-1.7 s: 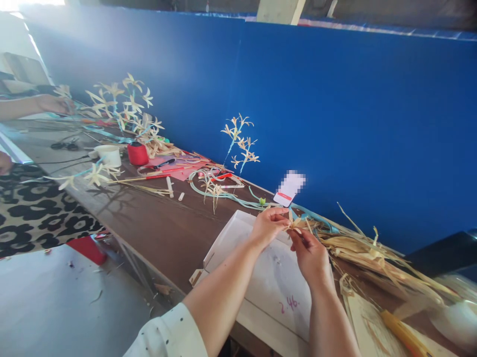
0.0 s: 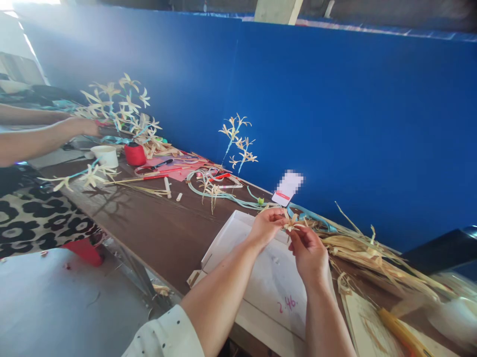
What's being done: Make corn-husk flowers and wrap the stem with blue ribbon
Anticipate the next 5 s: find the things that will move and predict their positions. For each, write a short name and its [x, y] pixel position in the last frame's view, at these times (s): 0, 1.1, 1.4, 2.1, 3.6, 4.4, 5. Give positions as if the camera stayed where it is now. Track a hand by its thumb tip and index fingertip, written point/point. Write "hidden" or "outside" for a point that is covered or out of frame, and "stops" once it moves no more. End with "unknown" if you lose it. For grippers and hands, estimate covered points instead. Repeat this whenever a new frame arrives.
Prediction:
corn-husk flower: [293, 224] [300, 223] stops
left hand: [292, 219]/[289, 211] [298, 229]/[297, 222] [305, 234]/[304, 230] [294, 229]/[300, 228] [293, 230]/[297, 227] [295, 228]/[294, 219] [294, 228]/[294, 220]
right hand: [290, 229]/[292, 225] [299, 227]/[300, 227] [301, 229]/[304, 230] [297, 229]/[302, 223] [296, 230]/[295, 231] [298, 228]/[295, 227] [299, 229]/[294, 231]

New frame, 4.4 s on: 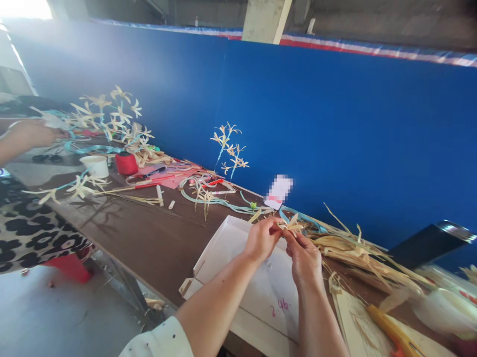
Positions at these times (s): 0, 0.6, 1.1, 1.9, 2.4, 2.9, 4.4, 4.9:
left hand: [284, 231]/[284, 222] [284, 230]/[283, 222] [286, 233]/[286, 223] [285, 235]/[290, 239] [284, 238]/[292, 241] [284, 237]/[292, 238] [291, 233]/[288, 220] [287, 227]/[288, 226]

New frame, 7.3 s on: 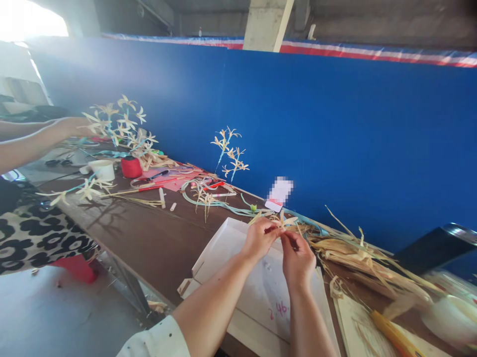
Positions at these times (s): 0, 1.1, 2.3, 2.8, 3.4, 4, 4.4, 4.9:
corn-husk flower: [284, 222] [289, 230] [287, 228] [286, 229] [290, 232] [290, 231] [278, 221] [275, 219]
left hand: [284, 229]/[283, 225] [284, 231]/[285, 231] [278, 228]/[281, 230] [279, 230]/[282, 231] [286, 236]/[287, 236] [286, 235]/[285, 238] [273, 223]/[272, 224] [273, 223]/[274, 224]
right hand: [285, 233]/[283, 232] [297, 231]/[305, 224] [291, 232]/[301, 223] [294, 232]/[301, 224] [298, 233]/[306, 226] [305, 232]/[308, 228] [319, 230]/[321, 234] [353, 246]/[358, 247]

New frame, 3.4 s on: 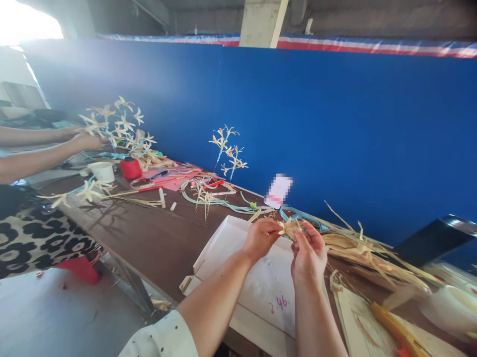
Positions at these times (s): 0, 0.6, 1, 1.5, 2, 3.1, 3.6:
corn-husk flower: [288, 228] [289, 227] [277, 218] [274, 215] [277, 216] [283, 222] [284, 223]
black-handled scissors: [308, 251] [308, 251] [308, 251] [308, 251] [308, 251] hidden [302, 237]
left hand: [285, 231]/[286, 232] [285, 231]/[284, 234] [272, 219]/[272, 221] [272, 219]/[273, 221] [274, 221]/[274, 224] [277, 224]/[278, 225] [272, 227]/[280, 224]
right hand: [297, 228]/[305, 222] [303, 227]/[307, 223] [318, 225]/[320, 229] [351, 239]/[356, 240] [320, 259]/[319, 256] unknown

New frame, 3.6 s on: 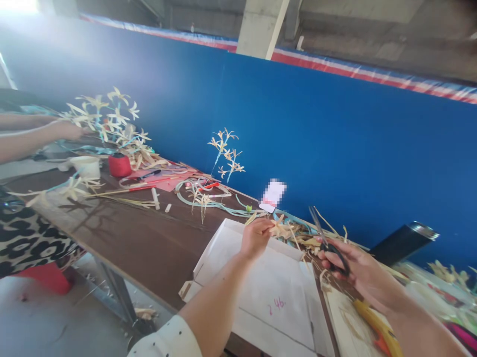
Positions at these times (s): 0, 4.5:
black-handled scissors: [326, 244] [318, 263]
right hand: [323, 250]/[315, 239] [319, 266]/[309, 264]

